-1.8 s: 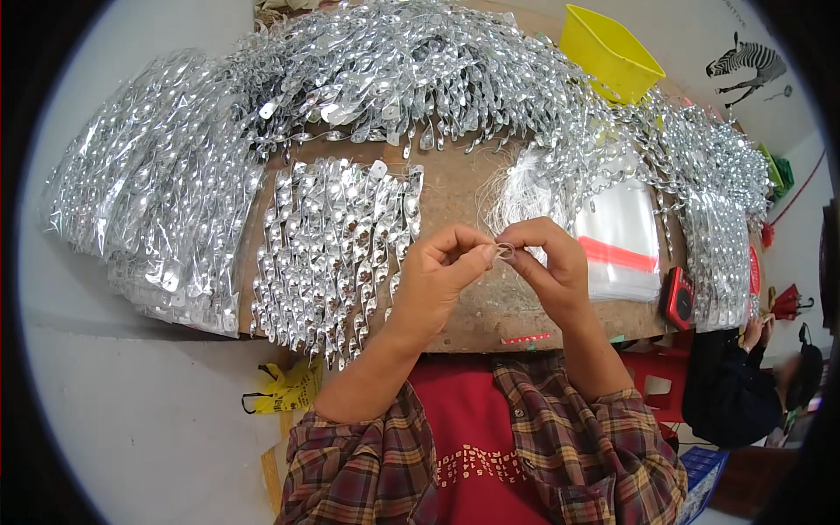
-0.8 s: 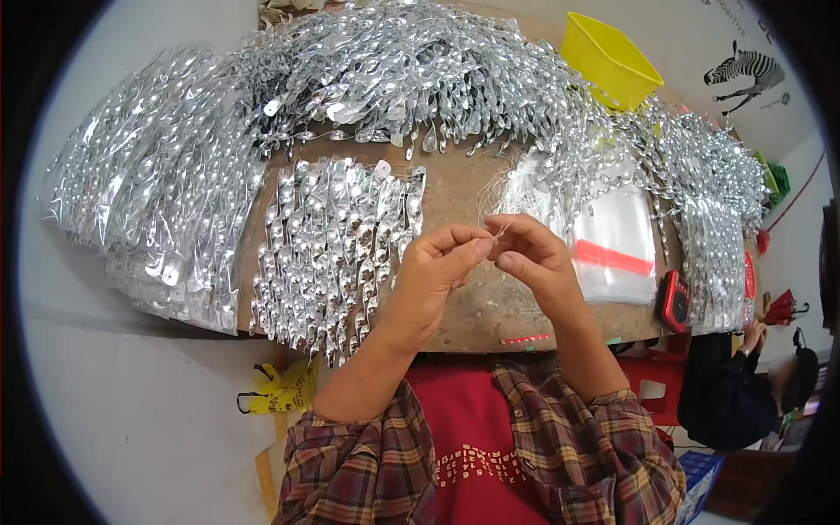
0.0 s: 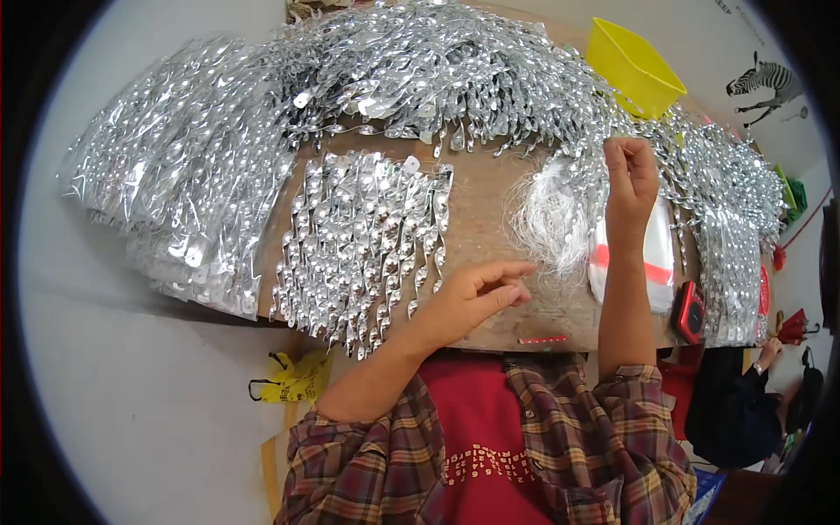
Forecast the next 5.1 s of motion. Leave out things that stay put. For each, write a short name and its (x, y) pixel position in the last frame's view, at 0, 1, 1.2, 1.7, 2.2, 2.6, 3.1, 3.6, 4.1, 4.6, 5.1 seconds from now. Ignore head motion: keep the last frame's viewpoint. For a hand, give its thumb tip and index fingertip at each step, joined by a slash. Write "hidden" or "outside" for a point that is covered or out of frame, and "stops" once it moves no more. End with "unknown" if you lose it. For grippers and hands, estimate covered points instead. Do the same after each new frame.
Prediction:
silver spiral rod: hidden (437, 270) (443, 251) stops
silver spiral rod: hidden (375, 106) (382, 107) (397, 102) (394, 83) (353, 221) (462, 252) (494, 270) (484, 259) (509, 259) (507, 261)
thin white string: hidden hidden hidden hidden (537, 171) (507, 171) (513, 175) (522, 240) (531, 239) (563, 209) (564, 207)
left hand: (519, 290)/(531, 264) (386, 114)/(365, 105) (384, 118)/(372, 116) (383, 115)/(380, 106) (338, 96)/(340, 92) (265, 150)/(284, 140) (476, 227)/(482, 223) (518, 229)/(517, 231) (519, 237)/(515, 238) (535, 259)/(537, 250) (533, 260)/(535, 230)
right hand: (603, 148)/(600, 151) (438, 269)/(430, 251) (449, 264)/(440, 249) (520, 217)/(515, 212) (542, 173)/(542, 169) (509, 167)/(511, 166) (518, 174)/(519, 177) (528, 248)/(528, 242) (549, 239)/(546, 230) (573, 218)/(572, 216) (574, 214)/(573, 213)

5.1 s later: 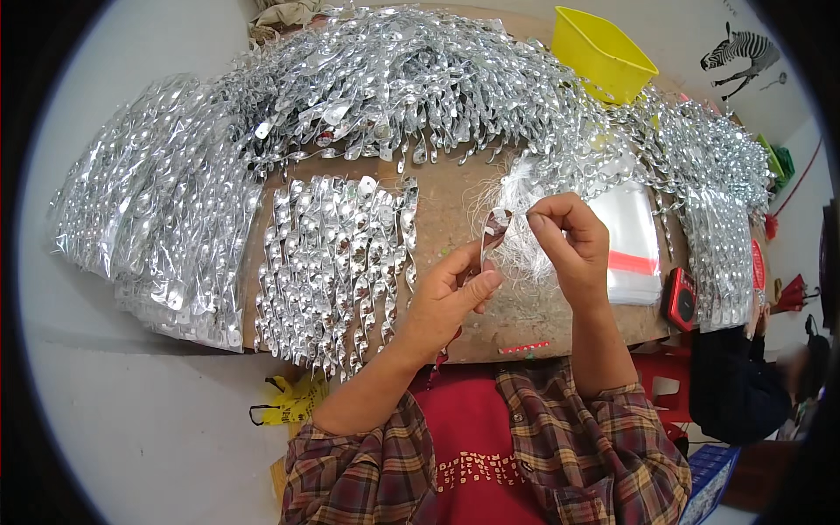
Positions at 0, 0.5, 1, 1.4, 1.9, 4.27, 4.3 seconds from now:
thin white string: (524, 215) (526, 216) (519, 230) (523, 232) (521, 221) (517, 241) (517, 242)
right hand: (535, 222)/(534, 220) (537, 223)/(537, 220) (529, 237)/(532, 235) (530, 239)/(533, 237) (536, 228)/(536, 226) (526, 249)/(527, 247) (526, 249)/(527, 247)

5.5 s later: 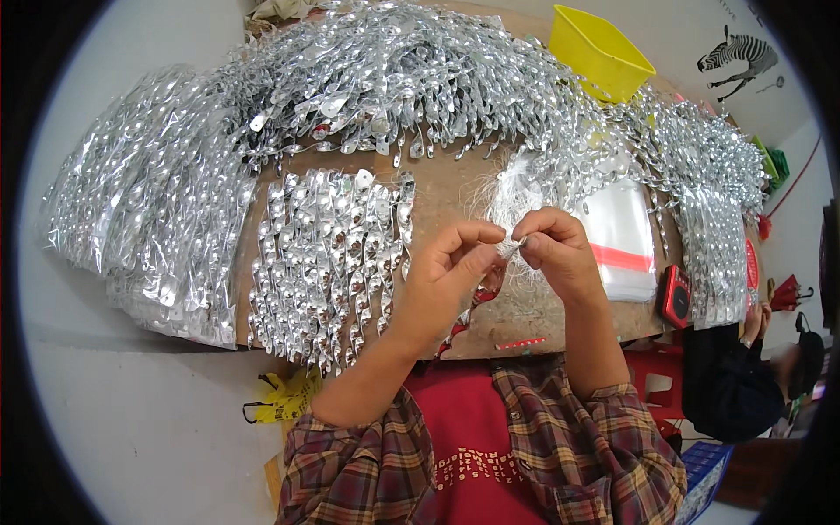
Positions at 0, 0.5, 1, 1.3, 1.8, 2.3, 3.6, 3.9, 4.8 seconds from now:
silver spiral rod: (483, 291) (499, 291) (492, 296) (498, 294) (499, 287) (488, 282) (473, 273) (478, 272) (462, 272)
thin white string: (514, 241) (521, 251) (521, 253) (519, 252) (527, 228) (547, 224) (519, 238) (509, 244) (495, 246)
left hand: (489, 252)/(496, 240) (504, 268)/(509, 255) (502, 267)/(508, 258) (502, 266)/(506, 259) (517, 233)/(520, 218) (508, 266)/(504, 269) (503, 259)/(505, 256) (503, 256)/(503, 250) (483, 258)/(483, 251)
right hand: (528, 239)/(521, 236) (531, 245)/(522, 240) (530, 244)/(523, 240) (532, 244)/(524, 241) (533, 232)/(526, 229) (568, 196)/(562, 201) (540, 231)/(534, 221) (519, 249)/(521, 242) (514, 248)/(510, 237)

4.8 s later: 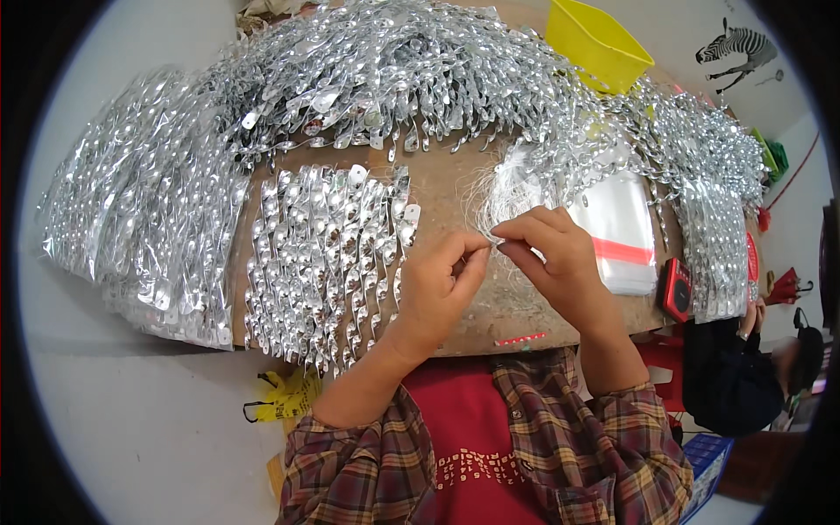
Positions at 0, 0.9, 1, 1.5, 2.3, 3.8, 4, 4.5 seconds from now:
silver spiral rod: (461, 268) (464, 271) (465, 271) (459, 273) (457, 273) (454, 290) stops
right hand: (514, 243)/(510, 232) (503, 249)/(502, 242) (504, 248)/(502, 242) (496, 252)/(496, 241) (501, 238)/(499, 231) (493, 253)/(492, 240) (494, 250)/(494, 243) (521, 228)/(516, 221)

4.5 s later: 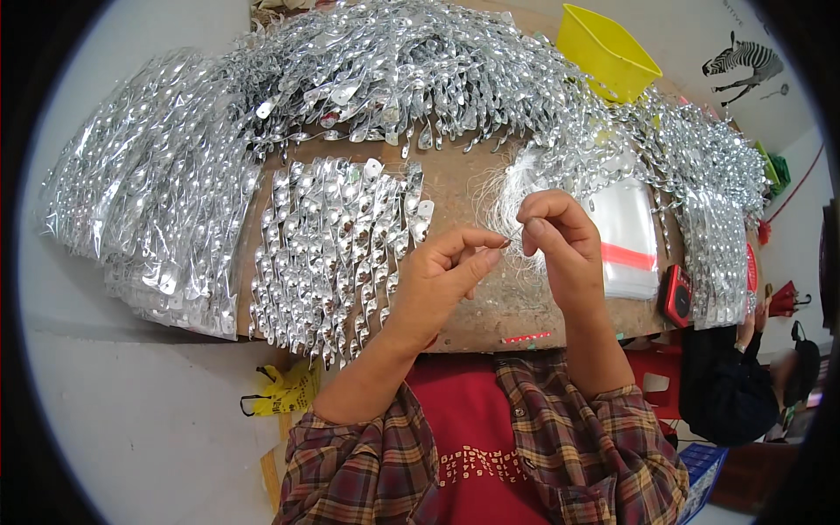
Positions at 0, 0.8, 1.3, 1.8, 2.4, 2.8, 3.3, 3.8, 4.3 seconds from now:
silver spiral rod: (416, 235) (416, 235) (416, 235) (420, 279) (425, 270) (425, 258) (400, 252) stops
silver spiral rod: (466, 289) (447, 296) (400, 269) (401, 298) (410, 272) (408, 252) (386, 254) (376, 262) (376, 262)
left hand: (494, 254)/(497, 245) (480, 250)/(491, 239) (419, 232)/(414, 212) (411, 247)/(400, 212) (410, 303)/(405, 274) (406, 292)/(403, 260) (390, 288)/(388, 263) (362, 219)/(354, 195) (352, 105)/(343, 86)
right hand: (535, 224)/(531, 218) (541, 194)/(539, 191) (489, 203)/(482, 199) (421, 263)/(414, 251) (431, 239)/(431, 234) (425, 217)/(421, 200) (409, 299)/(404, 283) (428, 293)/(425, 286) (434, 295)/(429, 287)

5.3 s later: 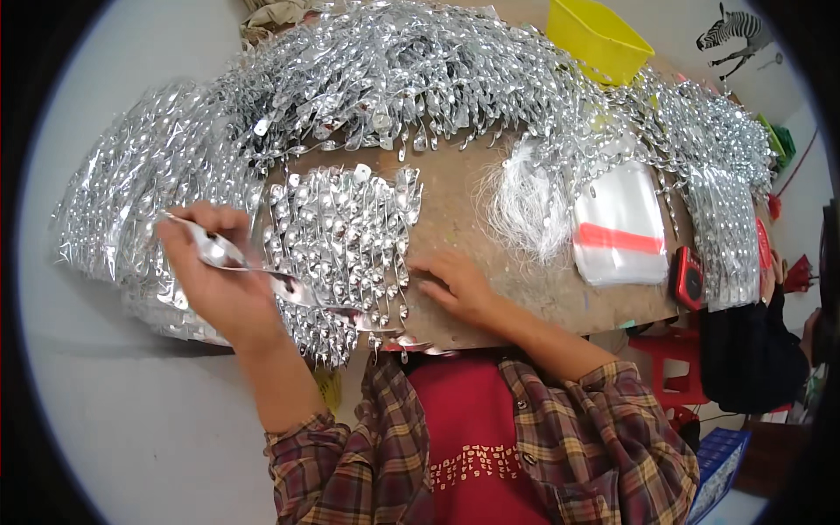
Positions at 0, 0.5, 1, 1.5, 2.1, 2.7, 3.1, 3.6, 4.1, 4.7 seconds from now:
silver spiral rod: (291, 286) (420, 299) (369, 265) (418, 263) (467, 268) (464, 262) (467, 271) (465, 266) (478, 266) (480, 268)
thin white string: hidden hidden (470, 191) (494, 188) (503, 221) (503, 233) (527, 217) (508, 238) (536, 201) (530, 191)
left hand: (159, 233)/(184, 217) (385, 215)/(404, 201) (340, 216)/(357, 191) (438, 232)/(440, 212) (500, 234)/(497, 233) (498, 236)/(495, 236) (503, 245)/(498, 245) (499, 243)/(496, 244) (504, 245)/(515, 237) (501, 245)/(518, 240)
right hand: (424, 287)/(416, 265) (535, 202)/(534, 199) (476, 188)/(477, 188) (498, 187)/(498, 189) (514, 213)/(509, 214) (516, 238)/(511, 227) (551, 200)/(550, 196) (521, 242)/(519, 235) (549, 206)/(546, 200) (544, 196)/(542, 190)

